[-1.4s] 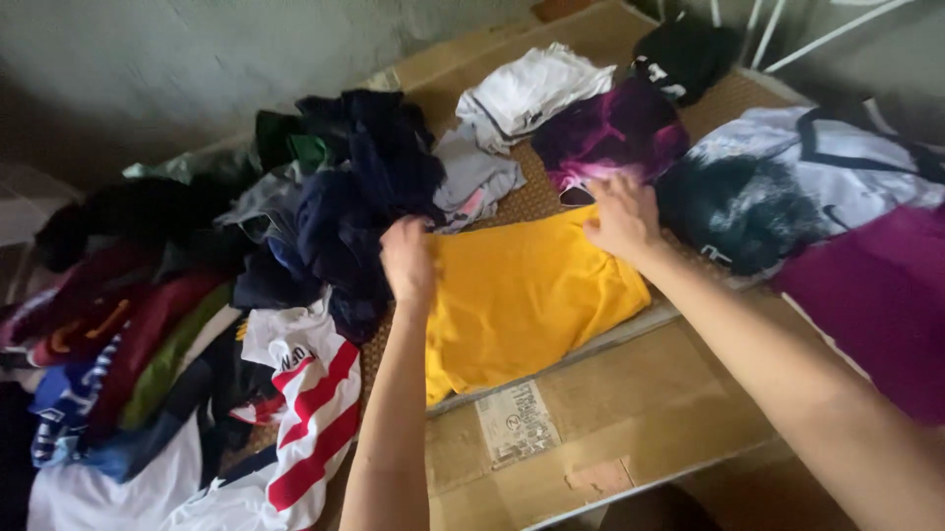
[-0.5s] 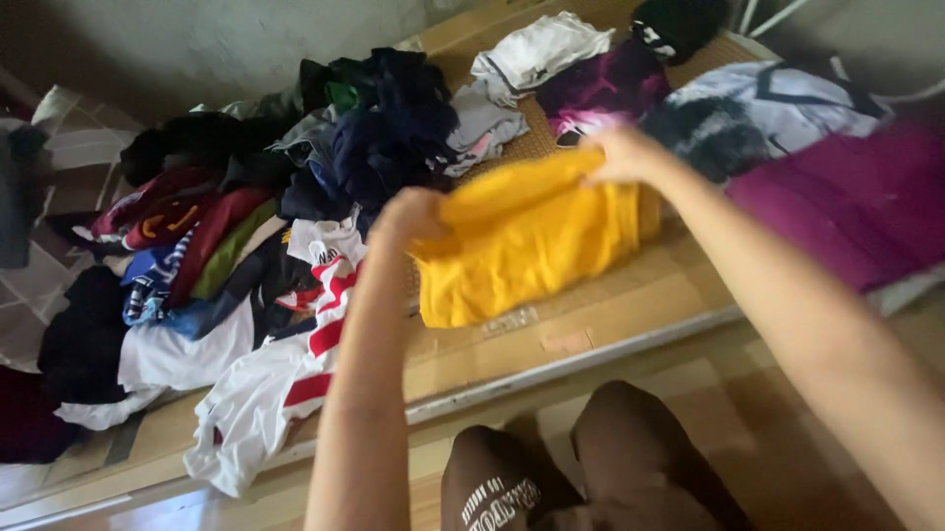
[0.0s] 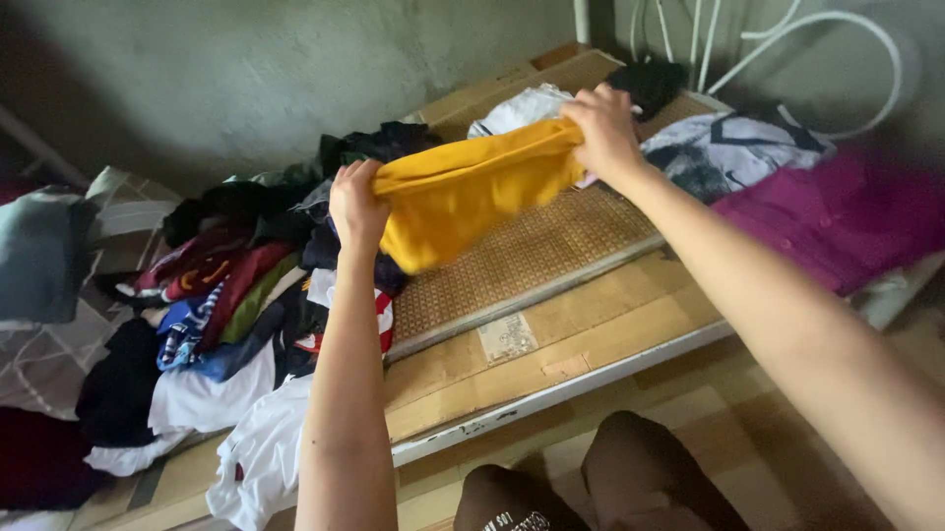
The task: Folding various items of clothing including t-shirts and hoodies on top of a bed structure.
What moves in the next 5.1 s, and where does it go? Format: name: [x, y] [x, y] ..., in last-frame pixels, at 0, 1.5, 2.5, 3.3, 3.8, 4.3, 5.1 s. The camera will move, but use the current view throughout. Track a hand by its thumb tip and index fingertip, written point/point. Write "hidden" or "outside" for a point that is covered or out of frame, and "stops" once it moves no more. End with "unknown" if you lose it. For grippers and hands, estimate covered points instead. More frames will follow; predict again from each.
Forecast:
yellow garment: [472, 189] [519, 275] [483, 279] [472, 276] [472, 285] stops
left hand: [377, 195]/[381, 169] [486, 283]/[473, 265] [450, 289]/[445, 284] [470, 271]/[444, 250] [466, 282]/[446, 264] [474, 288]/[456, 268] [476, 284]/[459, 267]
right hand: [568, 141]/[558, 120] [592, 286]/[595, 238] [467, 384]/[448, 325] [473, 271]/[469, 252] [468, 284]/[466, 268] [474, 288]/[474, 272] [495, 312]/[488, 282]

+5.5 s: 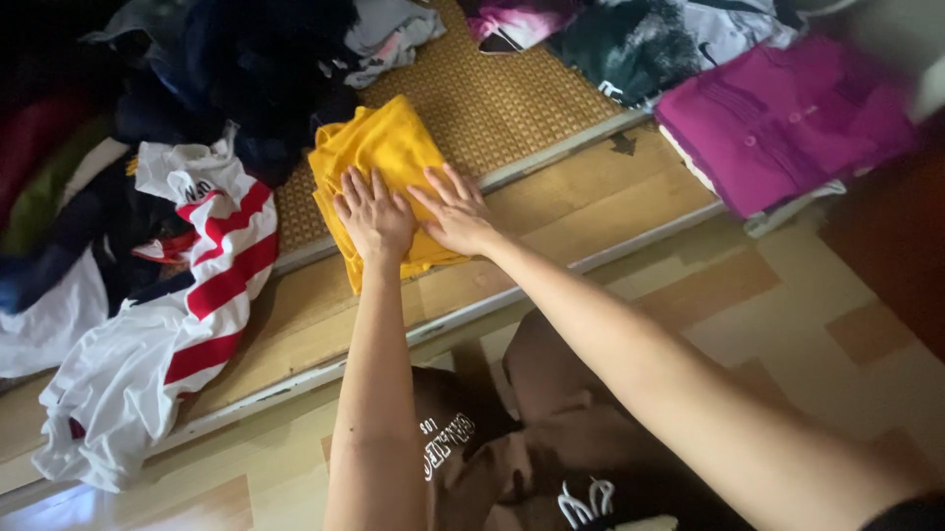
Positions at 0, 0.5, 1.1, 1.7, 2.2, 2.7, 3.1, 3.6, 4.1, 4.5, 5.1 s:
yellow garment: [387, 184] [387, 184] [393, 179] [372, 161] [425, 153] [523, 99] [594, 67] [548, 67] outside outside outside
left hand: [395, 193]/[370, 169] [404, 199]/[375, 171] [462, 258]/[438, 193] [454, 232]/[426, 178] [333, 59]/[340, 37] [439, 74]/[446, 49] [518, 67]/[530, 42] [492, 73]/[499, 73] [480, 12]/[484, 2] outside [474, 29]/[466, 30]
right hand: [423, 225]/[409, 185] [426, 223]/[410, 185] [474, 211]/[429, 174] [441, 192]/[428, 179] [457, 128]/[444, 89] [675, 68]/[621, 69] [731, 36]/[685, 35] [614, 37]/[609, 24] outside outside outside

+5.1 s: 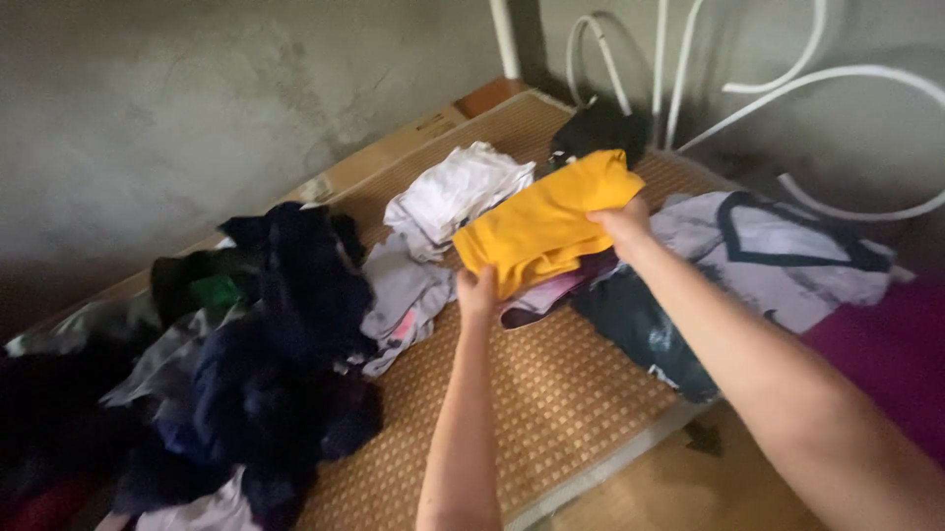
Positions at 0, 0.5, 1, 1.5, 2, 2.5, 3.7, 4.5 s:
light grey printed t-shirt: [403, 299] [413, 270] [388, 289] outside outside [440, 518] [453, 483] [421, 481]
left hand: [490, 265]/[481, 263] [420, 323]/[393, 311] [331, 230]/[323, 218] [397, 391]/[409, 370] outside/[331, 464] outside/[403, 519] [490, 464]/[465, 421] [255, 466]/[277, 434]
right hand: [588, 215]/[593, 193] [543, 255]/[551, 183] [423, 309]/[440, 219] [443, 444]/[416, 379] [480, 431]/[431, 406] [528, 485]/[518, 471] [503, 395]/[493, 393] [560, 373]/[563, 370]

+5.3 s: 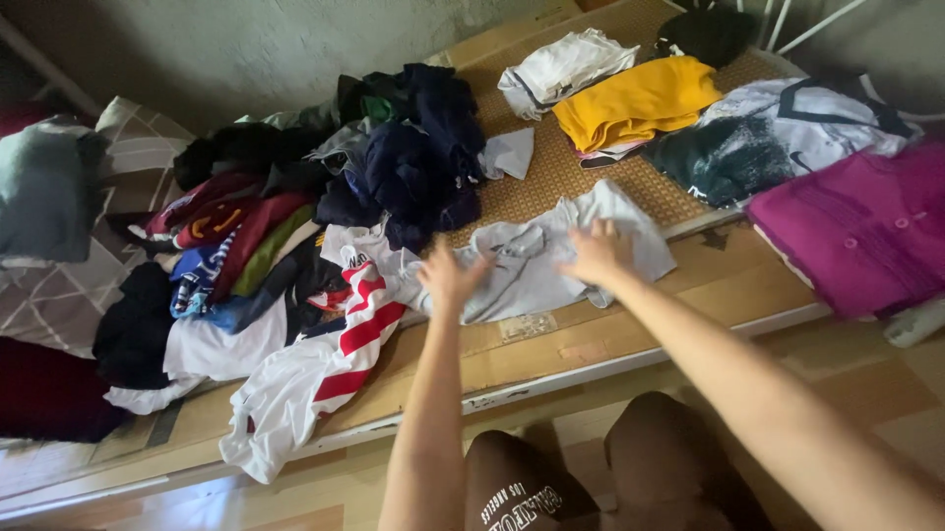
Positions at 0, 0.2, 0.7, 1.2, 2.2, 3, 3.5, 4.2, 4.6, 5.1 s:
light grey printed t-shirt: [532, 263] [528, 264] [486, 260] [536, 250] [484, 261] [465, 273] [455, 290] [526, 299] [502, 286] [506, 278]
left hand: [489, 259]/[439, 238] [467, 265]/[463, 265] [394, 280]/[373, 274] [449, 258]/[442, 236] [345, 285]/[343, 259] [431, 291]/[426, 276] [344, 236]/[348, 246] [502, 287]/[494, 268] [404, 270]/[392, 247] [391, 266]/[418, 281]
right hand: [560, 258]/[574, 227] [593, 247]/[581, 238] [555, 237]/[547, 214] [499, 258]/[494, 241] [427, 306]/[427, 266] [442, 287]/[445, 264] [547, 229]/[544, 211] [564, 239]/[557, 222] [580, 209]/[574, 194] [594, 213]/[597, 219]

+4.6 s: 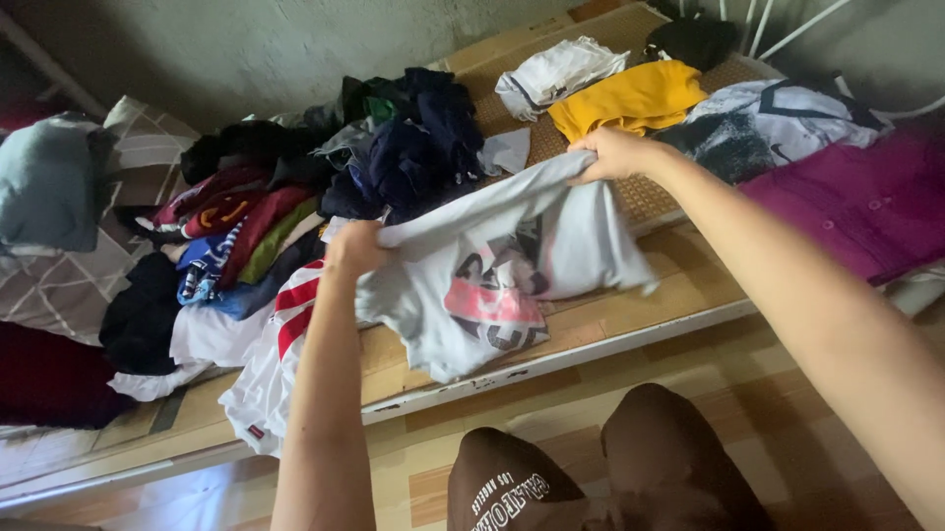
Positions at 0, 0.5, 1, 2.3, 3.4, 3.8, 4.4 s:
light grey printed t-shirt: [495, 268] [499, 264] [391, 104] [488, 252] [524, 260] [506, 245] [494, 246]
left hand: [397, 253]/[385, 231] [384, 253]/[411, 269] [254, 109]/[200, 102] [417, 342]/[396, 334] [414, 219]/[413, 201] [356, 199]/[354, 180] [313, 171]/[305, 171]
right hand: [572, 189]/[567, 176] [587, 199]/[590, 207] [573, 21]/[566, 2] [644, 265]/[618, 251] [566, 141]/[567, 140] [552, 120]/[559, 114] [574, 127]/[568, 123]

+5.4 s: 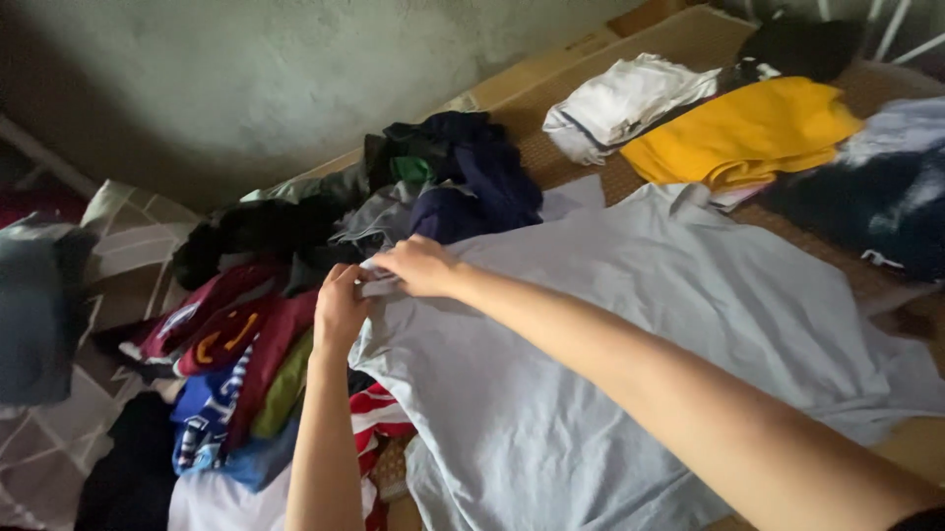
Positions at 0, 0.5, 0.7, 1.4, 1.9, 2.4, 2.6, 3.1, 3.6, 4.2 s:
light grey printed t-shirt: [605, 361] [606, 366] [604, 365] [603, 359] [611, 363] [589, 382] [591, 379] [546, 372] [559, 363] [591, 344]
left hand: [370, 299]/[371, 277] [334, 276]/[334, 283] [379, 290]/[373, 281] [338, 250]/[316, 244] [375, 317]/[349, 324] [335, 353]/[311, 341] [420, 358]/[401, 324] [607, 289]/[609, 261] [679, 243]/[665, 215] [676, 433]/[639, 379]
right hand: [401, 280]/[378, 265] [419, 293]/[412, 262] [401, 260]/[414, 244] [414, 222]/[402, 205] [396, 281]/[382, 251] [472, 323]/[453, 290] [542, 335]/[527, 295] [692, 277]/[686, 243] [714, 244]/[718, 206] [706, 434]/[686, 378]

